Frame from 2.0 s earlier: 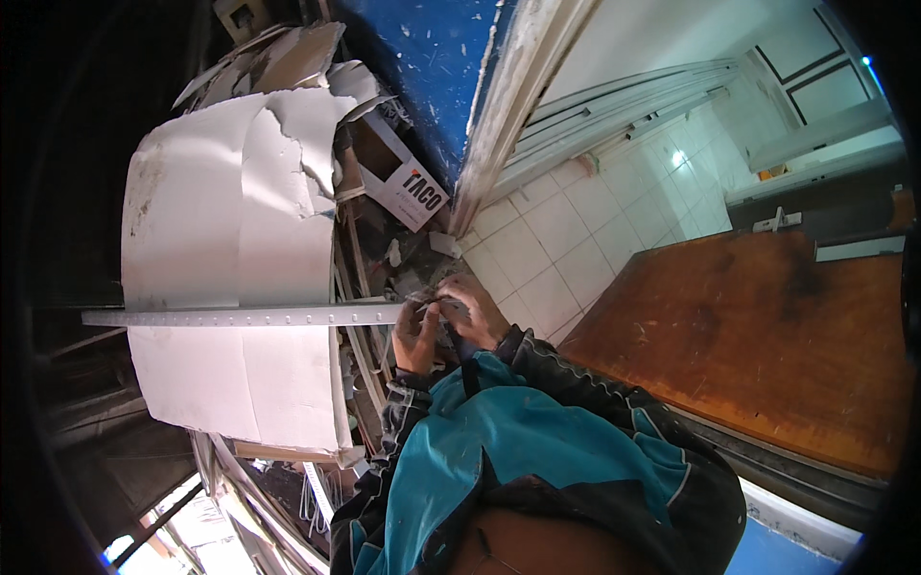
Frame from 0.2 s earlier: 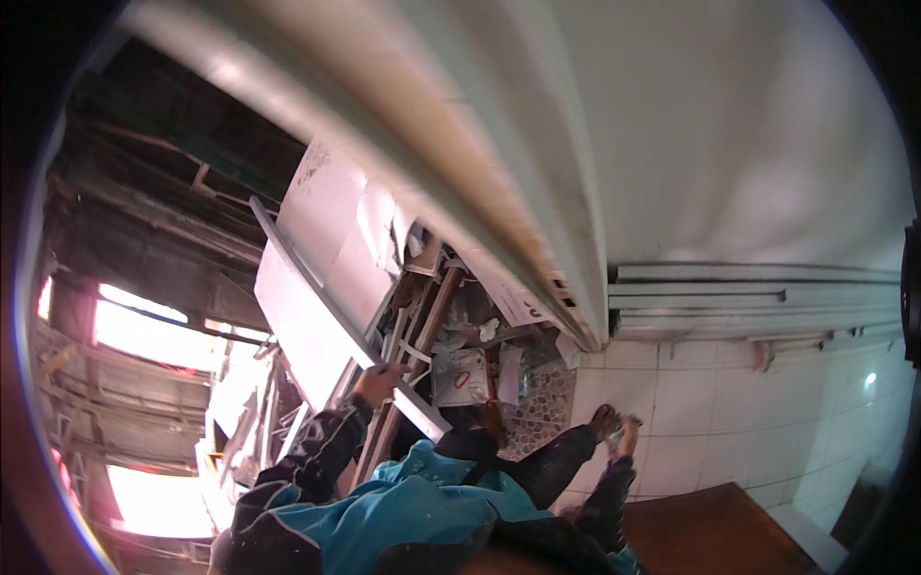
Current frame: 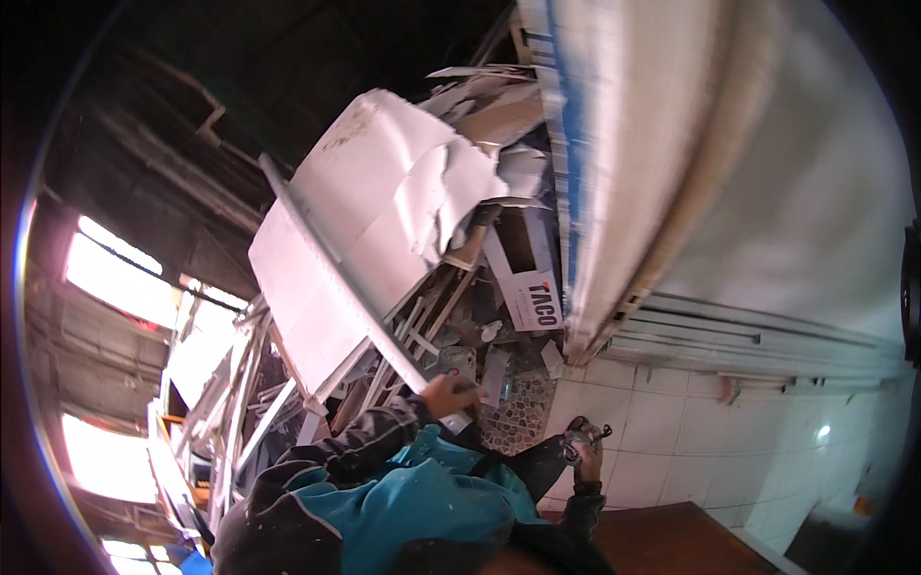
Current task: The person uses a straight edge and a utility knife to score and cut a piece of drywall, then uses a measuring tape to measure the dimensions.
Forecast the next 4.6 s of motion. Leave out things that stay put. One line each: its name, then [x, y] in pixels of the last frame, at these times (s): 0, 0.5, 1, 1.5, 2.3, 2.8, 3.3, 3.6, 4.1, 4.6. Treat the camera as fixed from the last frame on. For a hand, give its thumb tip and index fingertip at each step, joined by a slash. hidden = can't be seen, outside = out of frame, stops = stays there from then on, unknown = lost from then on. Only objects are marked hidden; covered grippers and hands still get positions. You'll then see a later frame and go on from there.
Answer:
long perforated metal straight edge: [341, 287] [336, 281] [336, 276] [336, 276] [336, 276] [336, 276] [336, 276] [336, 276] [349, 289] [328, 303]
green tape measure: [578, 447] [381, 392] [322, 368] [332, 375] [330, 361] [387, 258] [403, 234] [471, 228] [593, 404] [574, 425]
thin utility knife blade: hidden [377, 387] [325, 369] [320, 367] [313, 365] [324, 360] [335, 356] [340, 354] hidden hidden
left hand: [480, 391]/[479, 388] [384, 395]/[393, 382] [330, 368]/[341, 361] [348, 374]/[354, 368] [321, 364]/[328, 362] [291, 354]/[294, 354] [292, 355]/[294, 355] [341, 345]/[347, 336] [396, 365]/[412, 345] [353, 369]/[368, 352]
right hand: [578, 438]/[584, 427] [381, 406]/[364, 349] [322, 382]/[310, 330] [330, 387]/[327, 342] [321, 370]/[321, 345] [392, 270]/[376, 259] [419, 239]/[404, 231] [473, 234]/[461, 223] [583, 414]/[590, 378] [574, 437]/[565, 404]

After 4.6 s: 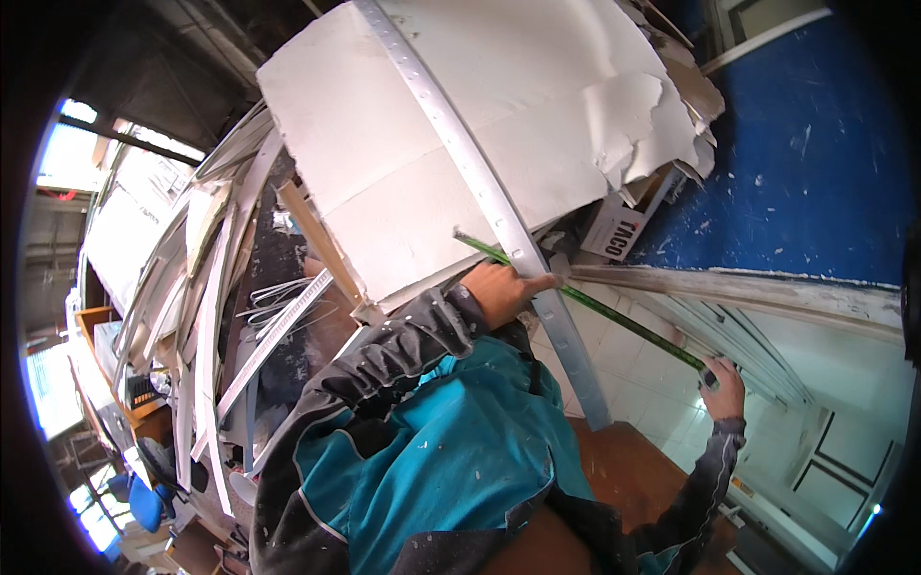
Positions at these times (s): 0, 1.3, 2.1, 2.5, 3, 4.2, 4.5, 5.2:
long perforated metal straight edge: [486, 190] [463, 166] stops
green tape measure: [709, 377] [577, 138] [575, 121] [576, 123] [586, 123] [577, 121] [600, 132] [608, 162]
left hand: [520, 294]/[553, 278] [321, 234]/[309, 240] [335, 243]/[325, 242] [332, 236]/[325, 236] [326, 231]/[321, 240] [320, 238]/[317, 243] [333, 241]/[333, 250] [343, 264]/[340, 273]
right hand: [707, 384]/[706, 360] [585, 142]/[565, 128] [585, 127]/[563, 113] [588, 129]/[563, 106] [598, 128]/[569, 105] [592, 129]/[568, 115] [612, 150]/[582, 128] [611, 174]/[588, 152]

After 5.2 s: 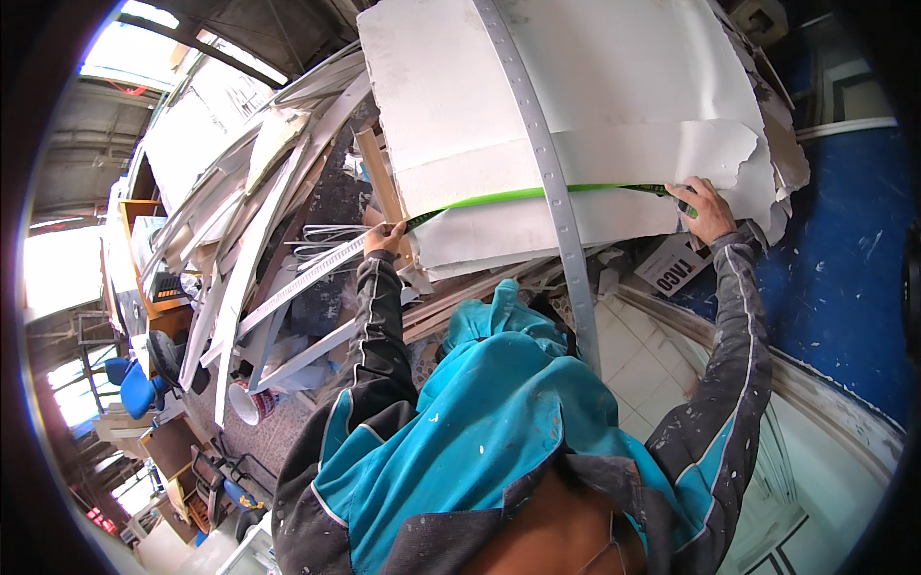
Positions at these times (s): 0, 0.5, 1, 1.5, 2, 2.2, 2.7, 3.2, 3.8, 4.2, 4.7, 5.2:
green tape measure: [686, 201] [688, 204] [691, 211] [692, 181] [728, 193] [720, 192] [725, 210] [730, 209] [723, 189] [719, 187] [708, 187] [724, 190]
thin utility knife blade: hidden hidden hidden hidden hidden hidden hidden hidden hidden [617, 189] [669, 192] [666, 187]
left hand: [404, 222]/[399, 229] [404, 228]/[399, 233] [405, 227]/[399, 228] [406, 217]/[400, 219] [395, 218]/[388, 225] [403, 227]/[397, 233] [409, 229]/[405, 231] [415, 229]/[410, 230] [394, 197]/[393, 197] [621, 183]/[627, 179] [695, 167]/[696, 196] [690, 160]/[693, 190]
right hand: [686, 214]/[670, 186] [688, 217]/[670, 188] [692, 222]/[675, 196] [695, 195]/[672, 169] [736, 212]/[711, 190] [730, 207]/[709, 186] [733, 221]/[713, 198] [734, 220]/[714, 193] [730, 197]/[703, 179] [728, 192]/[702, 177] [713, 193]/[697, 159] [701, 190]/[710, 183]

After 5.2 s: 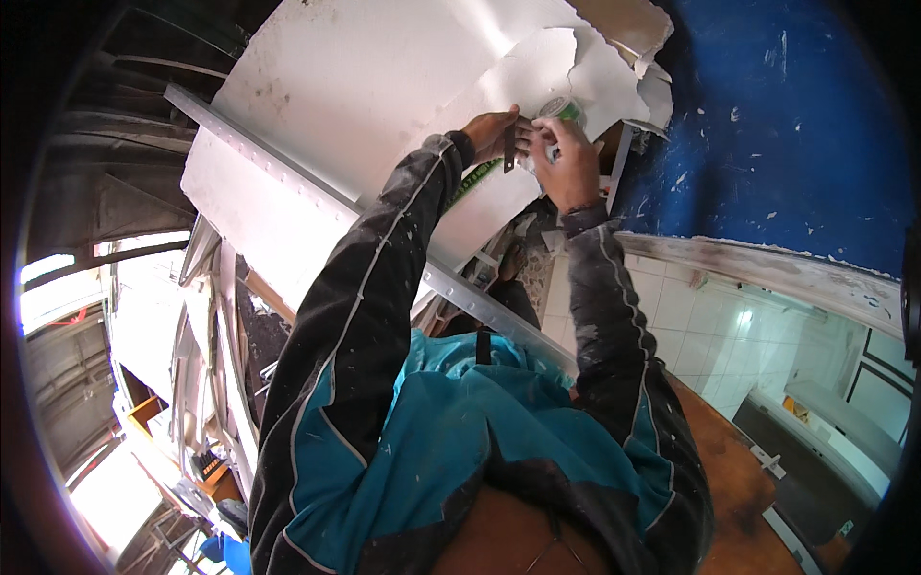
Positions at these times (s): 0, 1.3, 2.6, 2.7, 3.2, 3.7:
thin utility knife blade: [509, 148] [516, 188] [515, 171] [514, 169] [512, 166] [520, 178]
left hand: [516, 105]/[541, 130] [522, 89]/[546, 139] [534, 84]/[543, 139] [534, 84]/[542, 138] [533, 84]/[541, 138] [532, 92]/[533, 136]
right hand: [532, 137]/[537, 122] [520, 194]/[522, 181] [516, 182]/[515, 166] [516, 181]/[514, 166] [517, 186]/[515, 171] [527, 196]/[525, 187]

